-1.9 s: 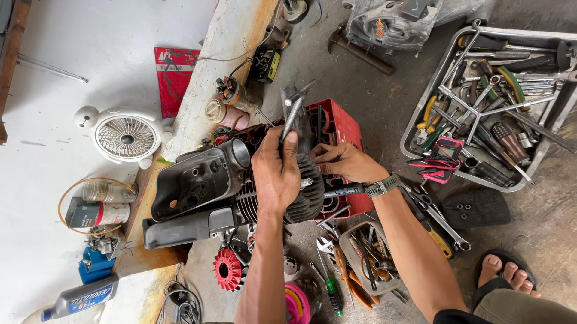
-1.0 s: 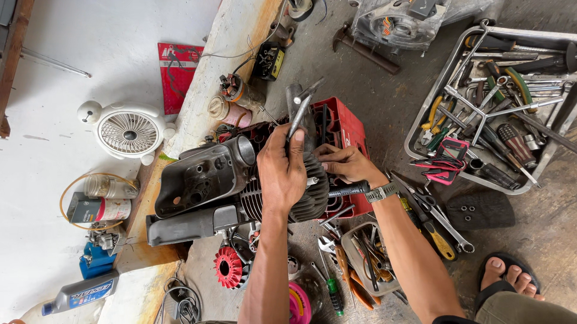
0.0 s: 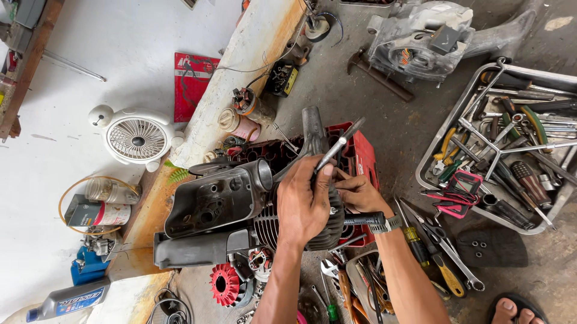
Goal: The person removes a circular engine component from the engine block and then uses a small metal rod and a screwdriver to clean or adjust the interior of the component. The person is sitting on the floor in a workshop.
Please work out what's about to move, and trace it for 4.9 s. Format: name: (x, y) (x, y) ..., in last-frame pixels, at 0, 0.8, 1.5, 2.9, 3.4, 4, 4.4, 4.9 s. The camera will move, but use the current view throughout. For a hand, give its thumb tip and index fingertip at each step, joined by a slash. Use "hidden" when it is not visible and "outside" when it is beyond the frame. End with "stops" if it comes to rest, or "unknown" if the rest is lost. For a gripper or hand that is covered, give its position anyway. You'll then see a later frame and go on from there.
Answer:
right hand: (331, 199)/(323, 190) (337, 198)/(330, 192) (336, 196)/(327, 190) (334, 197)/(326, 192) (332, 198)/(327, 194) (341, 201)/(330, 195) (349, 203)/(329, 196) (347, 204)/(326, 200)

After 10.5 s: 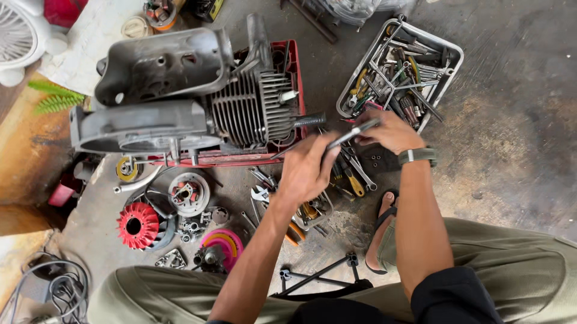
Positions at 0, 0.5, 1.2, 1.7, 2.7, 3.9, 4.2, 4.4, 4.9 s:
finned round cylinder head: (278, 106) (278, 106) (278, 106) (278, 106) (278, 106) (278, 106) (278, 106) (278, 106) (292, 113)
T-handle socket wrench: (344, 139) (349, 182) (354, 179) (358, 191) (283, 210) (288, 164) (293, 157) (291, 152) hidden
left hand: (336, 155)/(338, 143) (342, 198)/(344, 195) (353, 192)/(352, 191) (356, 206)/(360, 201) (276, 231)/(276, 224) (257, 217)/(263, 211) (258, 217)/(266, 212) (259, 217)/(267, 211) (258, 174)/(269, 171)
right hand: (358, 136)/(356, 130) (385, 173)/(389, 170) (387, 177)/(390, 176) (380, 132)/(374, 140) (305, 208)/(294, 201) (302, 163)/(301, 161) (310, 161)/(304, 155) (314, 168)/(306, 158) (287, 179)/(287, 89)

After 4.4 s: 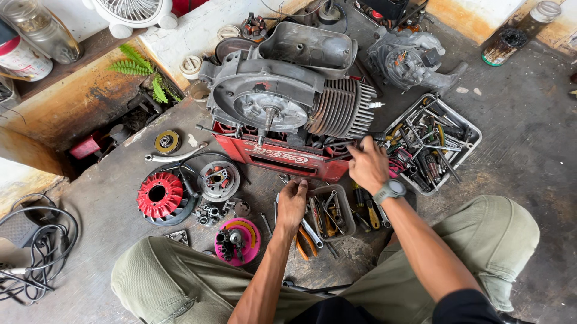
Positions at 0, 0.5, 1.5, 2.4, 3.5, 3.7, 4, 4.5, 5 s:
finned round cylinder head: (362, 110) (367, 108) (364, 108) (365, 109) (387, 111) (407, 113) (415, 139) (383, 175) (369, 175)
left hand: (303, 187)/(309, 186) (339, 137)/(330, 148) (349, 131)/(348, 142) (351, 132)/(354, 146) (394, 138)/(364, 132) (383, 139)/(376, 140) (372, 184)/(375, 173) (349, 189)/(357, 194) (342, 197)/(343, 191)
right hand: (355, 165)/(350, 155) (361, 149)/(384, 81) (346, 143)/(377, 83) (351, 146)/(380, 87) (375, 146)/(407, 90) (391, 149)/(430, 88) (397, 187)/(439, 117) (379, 214)/(402, 156) (364, 217)/(379, 160)

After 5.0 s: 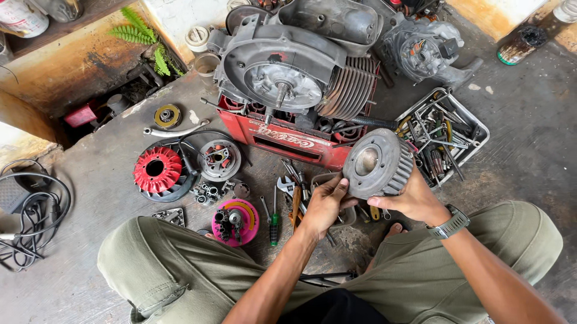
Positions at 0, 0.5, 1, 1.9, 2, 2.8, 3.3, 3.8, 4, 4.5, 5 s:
finned round cylinder head: (377, 165) (381, 170) (363, 173) (380, 169) (379, 172) (367, 166) (371, 163) (368, 164) (366, 165) (310, 173) (292, 181)
left hand: (347, 185)/(348, 179) (337, 166)/(338, 170) (328, 174)/(330, 166) (342, 178)/(338, 153) (348, 177)/(341, 156) (359, 167)/(332, 150) (348, 172)/(336, 153) (356, 179)/(331, 156) (340, 169)/(331, 155) (279, 166)/(300, 157) (254, 185)/(271, 174)
right hand: (368, 207)/(389, 150) (379, 210)/(383, 163) (375, 218)/(367, 176) (408, 172)/(399, 149) (406, 174)/(396, 148) (384, 176)/(390, 140) (393, 168)/(395, 135) (388, 168)/(390, 136) (387, 166)/(386, 137) (396, 148)/(363, 144) (330, 212)/(326, 209)

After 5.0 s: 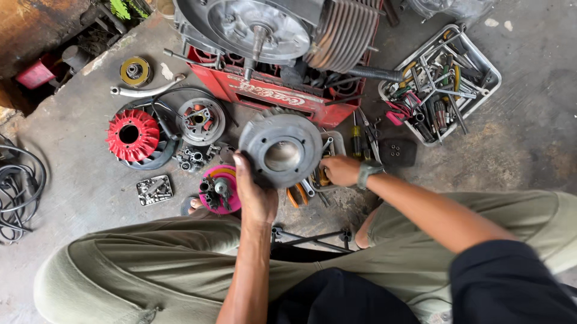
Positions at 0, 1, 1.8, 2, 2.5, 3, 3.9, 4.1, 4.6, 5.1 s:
finned round cylinder head: (280, 149) (306, 140) (327, 156) (330, 159) (331, 156) (334, 163) (333, 164) (332, 164) (329, 161) (332, 157)
small flat metal tool: hidden (367, 161) (404, 103) (424, 103) (408, 113) (403, 113) (393, 116) (394, 113) (394, 113) (388, 116)
left hand: (237, 157)/(256, 142) (264, 146)/(284, 136) (272, 156)/(320, 140) (281, 163)/(317, 148) (287, 158)/(318, 146) (290, 156)/(323, 145) (281, 157)/(324, 150) (282, 154)/(326, 149) (272, 155)/(322, 147) (283, 155)/(324, 149)
right hand: (325, 177)/(321, 173) (386, 182)/(367, 168) (412, 130)/(394, 128) (439, 116)/(434, 132) (423, 122)/(428, 122) (419, 119)/(422, 122) (413, 118)/(420, 118) (413, 116)/(418, 115) (409, 118)/(416, 111) (404, 120)/(410, 110)

